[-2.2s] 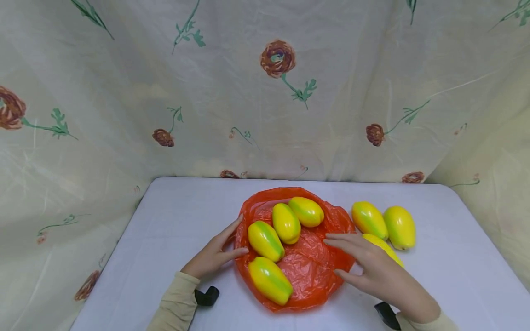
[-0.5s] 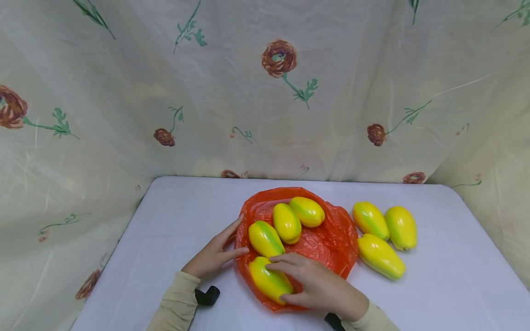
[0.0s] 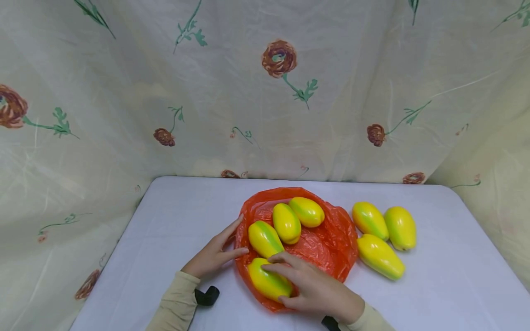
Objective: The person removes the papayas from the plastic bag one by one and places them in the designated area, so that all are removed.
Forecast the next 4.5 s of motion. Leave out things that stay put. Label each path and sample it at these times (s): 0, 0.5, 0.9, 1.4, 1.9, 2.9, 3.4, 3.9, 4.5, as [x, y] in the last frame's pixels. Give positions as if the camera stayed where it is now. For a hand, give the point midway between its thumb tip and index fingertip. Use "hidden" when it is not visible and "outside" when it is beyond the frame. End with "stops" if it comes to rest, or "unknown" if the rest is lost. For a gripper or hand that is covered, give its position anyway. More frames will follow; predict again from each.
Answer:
yellow-green papaya: [270, 279] [269, 280] [269, 279] [271, 280] [271, 280] [281, 269] [293, 256] [302, 249] [317, 244]
right hand: [274, 276] [273, 276] [274, 277] [274, 276] [276, 277] [287, 264] [299, 254] [308, 247] [322, 242]

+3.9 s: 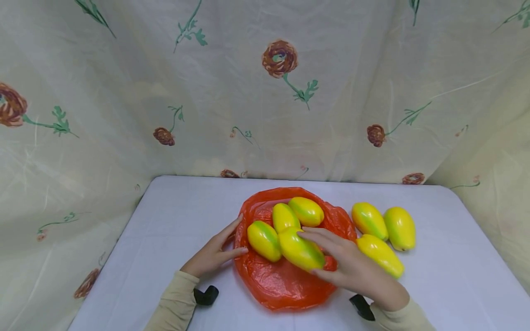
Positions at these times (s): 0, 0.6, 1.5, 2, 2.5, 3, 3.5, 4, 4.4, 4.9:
yellow-green papaya: [301, 249] [317, 244] [352, 238] [371, 238] [389, 236] [405, 242] [412, 250] [414, 254] [413, 260] [410, 262]
right hand: [307, 247] [322, 242] [353, 236] [373, 235] [389, 234] [404, 239] [411, 247] [414, 250] [412, 253] [409, 254]

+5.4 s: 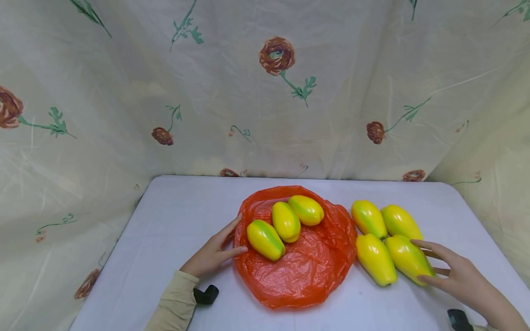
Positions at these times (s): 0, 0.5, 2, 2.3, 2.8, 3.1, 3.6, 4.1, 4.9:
right hand: [409, 253] [409, 253] [388, 243] [374, 242] [352, 240] [345, 240] [328, 236] [309, 235] [290, 235]

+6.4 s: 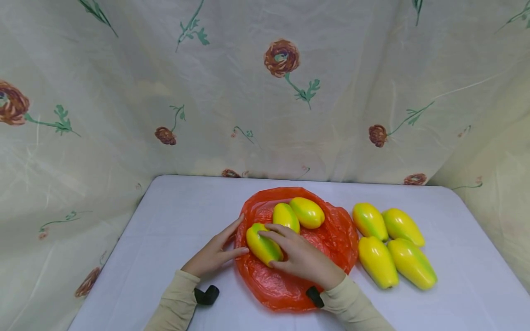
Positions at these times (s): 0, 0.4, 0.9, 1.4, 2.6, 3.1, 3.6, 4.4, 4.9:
yellow-green papaya: [265, 244] [265, 246] [264, 248] [264, 248] [269, 245] [276, 251] [282, 253] [301, 256] [317, 250]
right hand: [269, 243] [269, 245] [269, 246] [268, 246] [274, 242] [281, 246] [287, 249] [303, 249] [320, 245]

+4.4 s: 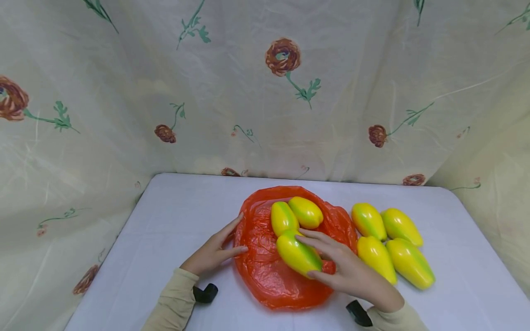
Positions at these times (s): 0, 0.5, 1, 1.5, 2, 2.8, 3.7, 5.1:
yellow-green papaya: [300, 255] [316, 250] [337, 252] [352, 258] [369, 265] [393, 284] [419, 306] [425, 305]
right hand: [303, 248] [319, 244] [335, 248] [351, 252] [368, 259] [389, 275] [414, 294] [416, 293]

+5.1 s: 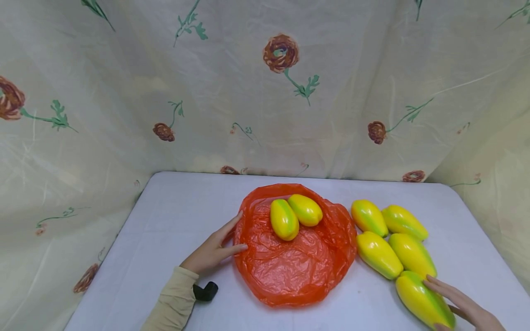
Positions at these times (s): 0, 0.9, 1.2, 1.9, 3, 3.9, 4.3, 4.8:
right hand: [416, 290] [416, 289] [414, 282] [391, 257] [348, 242] [323, 229] [311, 227] [302, 219]

